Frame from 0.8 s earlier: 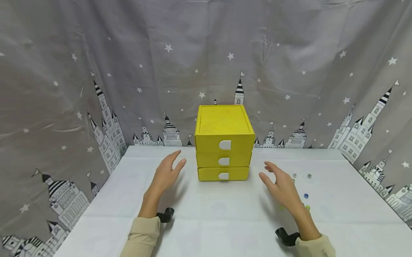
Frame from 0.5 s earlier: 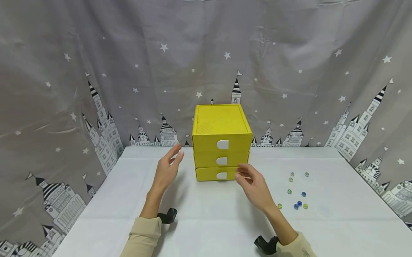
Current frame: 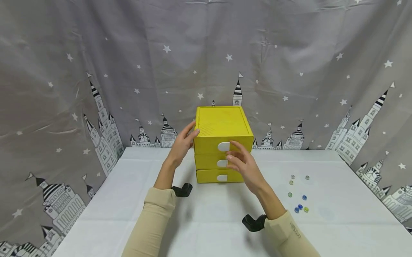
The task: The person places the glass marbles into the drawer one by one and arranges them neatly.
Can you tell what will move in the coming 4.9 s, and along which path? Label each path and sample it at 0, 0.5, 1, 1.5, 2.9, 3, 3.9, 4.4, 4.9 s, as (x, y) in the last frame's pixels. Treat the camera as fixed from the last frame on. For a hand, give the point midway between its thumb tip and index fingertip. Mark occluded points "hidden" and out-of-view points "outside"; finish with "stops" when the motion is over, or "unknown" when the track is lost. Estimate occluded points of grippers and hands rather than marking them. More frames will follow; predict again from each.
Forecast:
yellow drawer with white handle: (223, 145) (224, 145) (223, 145) (223, 149) (224, 162) stops
right hand: (221, 149) (219, 146) (219, 146) (220, 153) (221, 179) (221, 179) (249, 193) (265, 197) (271, 202)

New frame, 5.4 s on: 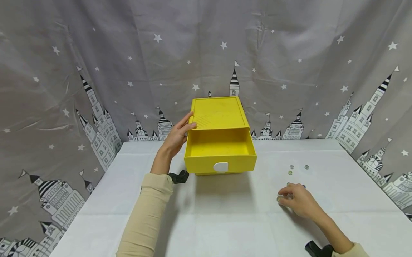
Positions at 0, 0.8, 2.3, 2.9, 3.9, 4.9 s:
yellow glass marble: (279, 199) (279, 199) (281, 190) (284, 184) (279, 173) (248, 146)
right hand: (269, 198) (270, 201) (271, 191) (275, 184) (269, 174) (240, 149)

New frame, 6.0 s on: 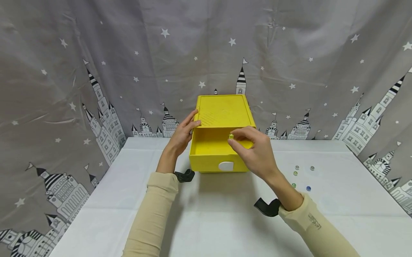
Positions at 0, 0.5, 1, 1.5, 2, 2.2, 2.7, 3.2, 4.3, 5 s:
right hand: (222, 140) (224, 136) (225, 138) (226, 140) (234, 141) (242, 142) (256, 145) (263, 150) (279, 166) (285, 172)

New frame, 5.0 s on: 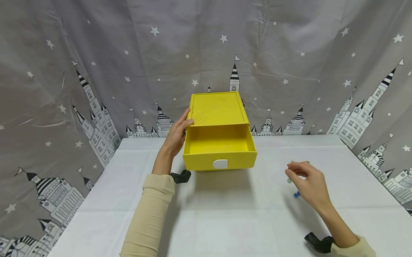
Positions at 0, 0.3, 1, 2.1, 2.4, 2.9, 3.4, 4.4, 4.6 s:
right hand: (279, 168) (281, 170) (282, 172) (280, 173) (281, 173) (281, 177) (281, 180) stops

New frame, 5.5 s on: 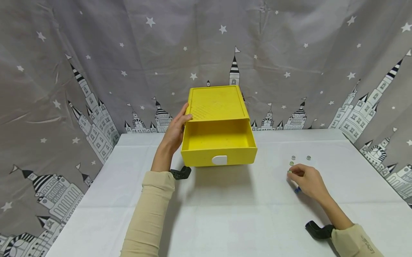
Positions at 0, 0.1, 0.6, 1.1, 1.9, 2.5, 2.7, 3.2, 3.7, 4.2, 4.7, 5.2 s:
green glass marble: (290, 171) (289, 171) (285, 167) (285, 167) (280, 164) (275, 159) (273, 155) (268, 147) (258, 138) (246, 131) (241, 130) hidden
right hand: (281, 172) (280, 171) (276, 167) (276, 167) (270, 164) (265, 159) (263, 156) (260, 149) (251, 140) (238, 133) stops

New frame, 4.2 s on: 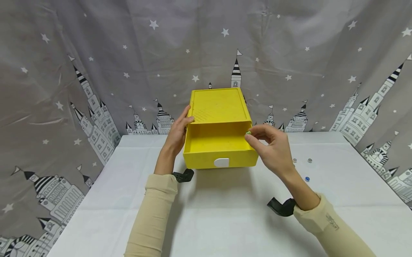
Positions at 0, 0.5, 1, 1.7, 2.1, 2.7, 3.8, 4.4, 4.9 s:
right hand: (240, 135) (235, 135) (237, 135) (243, 137) (246, 139) (261, 148) (277, 171) (289, 173) (294, 176)

